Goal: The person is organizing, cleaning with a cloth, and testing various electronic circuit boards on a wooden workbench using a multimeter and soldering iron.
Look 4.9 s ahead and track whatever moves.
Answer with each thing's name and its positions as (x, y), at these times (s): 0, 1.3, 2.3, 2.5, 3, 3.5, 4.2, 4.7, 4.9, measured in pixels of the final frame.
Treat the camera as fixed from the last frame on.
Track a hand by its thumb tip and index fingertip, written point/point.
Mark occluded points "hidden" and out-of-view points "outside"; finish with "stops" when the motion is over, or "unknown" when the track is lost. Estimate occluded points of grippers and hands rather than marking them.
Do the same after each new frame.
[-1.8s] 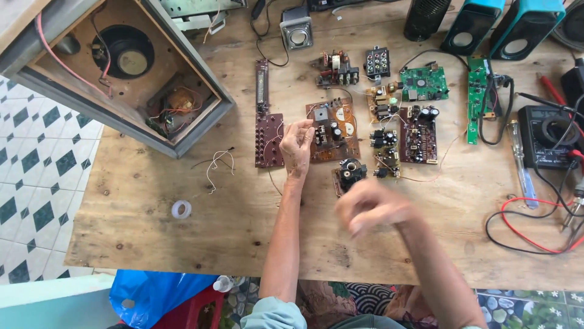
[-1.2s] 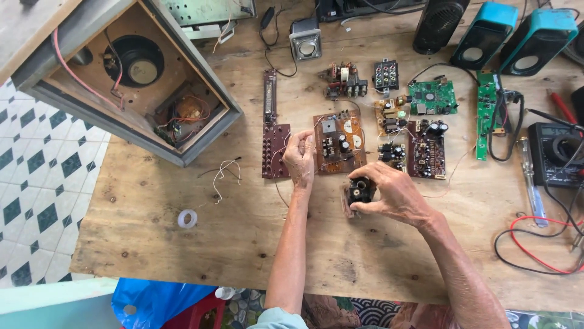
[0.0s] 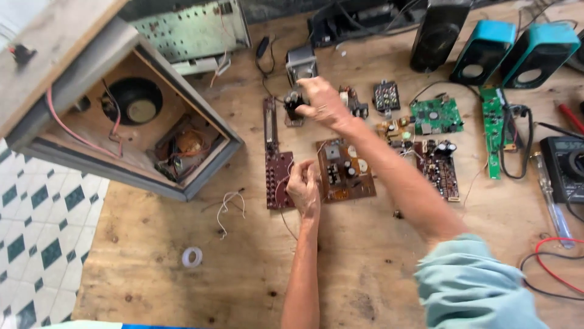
blue-grey cloth: hidden hidden hidden hidden outside outside (506, 273) (465, 296) (464, 303)
left hand: (313, 165)/(313, 163) (319, 165)/(320, 161) (318, 163)/(320, 161) (319, 163)/(320, 161) (316, 164)/(319, 161) (318, 166)/(323, 164) (318, 164)/(320, 160) (315, 165)/(317, 162) (381, 213)/(391, 209)
right hand: (299, 112)/(299, 86) (473, 178)/(478, 151) outside (552, 317)/(581, 315) outside outside (469, 267)/(466, 238) (437, 318)/(416, 301) (497, 306)/(496, 268)

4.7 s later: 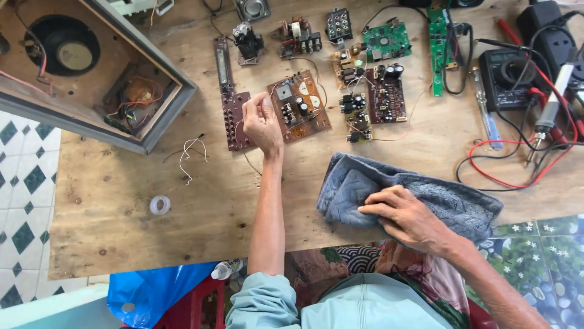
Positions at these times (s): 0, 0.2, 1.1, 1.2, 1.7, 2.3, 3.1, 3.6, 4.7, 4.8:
blue-grey cloth: (406, 199) (404, 204) (385, 204) (339, 191) (247, 293) (270, 215) (274, 217) (275, 219) (271, 211) (271, 211)
left hand: (268, 99)/(270, 95) (329, 132)/(338, 127) (330, 193)/(331, 188) (283, 198)/(284, 195) (185, 300)/(205, 283) (228, 260)/(228, 243) (236, 247)/(232, 243) (235, 202)/(235, 203) (271, 76)/(271, 74) (267, 74)/(268, 73)
right hand: (383, 220)/(364, 208) (431, 202)/(430, 169) (435, 220)/(421, 195) (395, 203)/(383, 183) (304, 282)/(277, 264) (328, 245)/(312, 217) (324, 235)/(321, 218) (318, 229)/(313, 216) (360, 98)/(359, 94) (339, 92)/(337, 87)

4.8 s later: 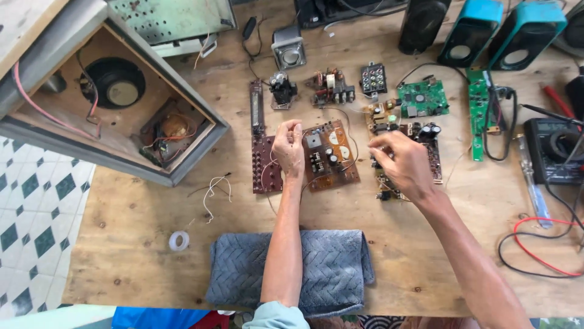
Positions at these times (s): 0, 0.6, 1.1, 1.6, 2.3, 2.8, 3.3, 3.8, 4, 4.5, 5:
orange-brown circuit board: (328, 155) (324, 149) (310, 142) stops
small olive circuit board with black capacitors: (385, 178) (385, 178) (385, 178) (388, 176) (350, 157) stops
left hand: (299, 125)/(300, 124) (265, 132)/(267, 126) (288, 128)/(289, 123) (290, 130)/(292, 126) (296, 129)/(299, 125) stops
right hand: (372, 151)/(369, 147) (321, 159)/(321, 142) (396, 127)/(398, 113) (381, 166)/(385, 148) (367, 142)/(366, 137) (467, 155)/(457, 144) (440, 119)/(440, 112) (437, 109)/(442, 102) (442, 112)/(446, 105) (450, 119)/(454, 110) (447, 120)/(452, 110)

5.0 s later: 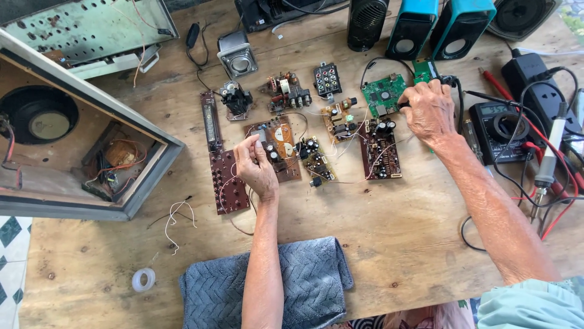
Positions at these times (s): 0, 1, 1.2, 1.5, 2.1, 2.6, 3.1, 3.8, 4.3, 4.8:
left hand: (255, 141)/(258, 136) (261, 138)/(262, 136) (261, 138)/(263, 135) (261, 139)/(263, 136) (265, 140)/(265, 137) stops
right hand: (402, 111)/(405, 101) (338, 136)/(343, 118) (340, 138)/(345, 119) (342, 142)/(341, 119) (364, 144)/(368, 129) (375, 142)/(387, 123) stops

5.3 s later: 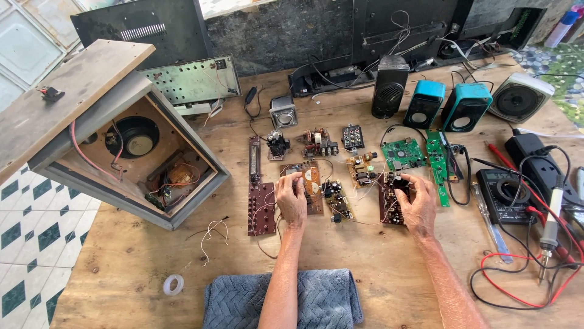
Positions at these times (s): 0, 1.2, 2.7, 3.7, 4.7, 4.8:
left hand: (301, 179)/(302, 176) (257, 188)/(246, 184) (283, 180)/(280, 174) (304, 196)/(296, 189) (315, 193)/(312, 194) (314, 193)/(313, 189)

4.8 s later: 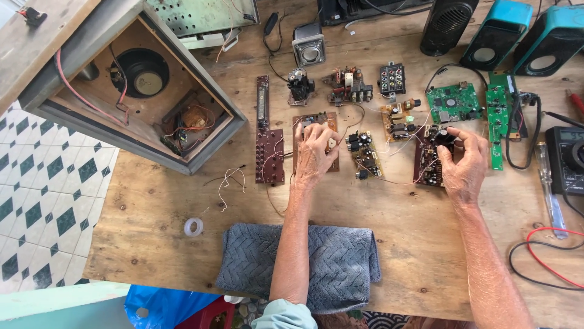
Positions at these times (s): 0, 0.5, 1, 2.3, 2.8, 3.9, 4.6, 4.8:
left hand: (337, 145)/(336, 141) (333, 149)/(340, 148) (343, 151)/(344, 140) (353, 153)/(348, 140) (353, 153)/(348, 138) (352, 151)/(347, 137) stops

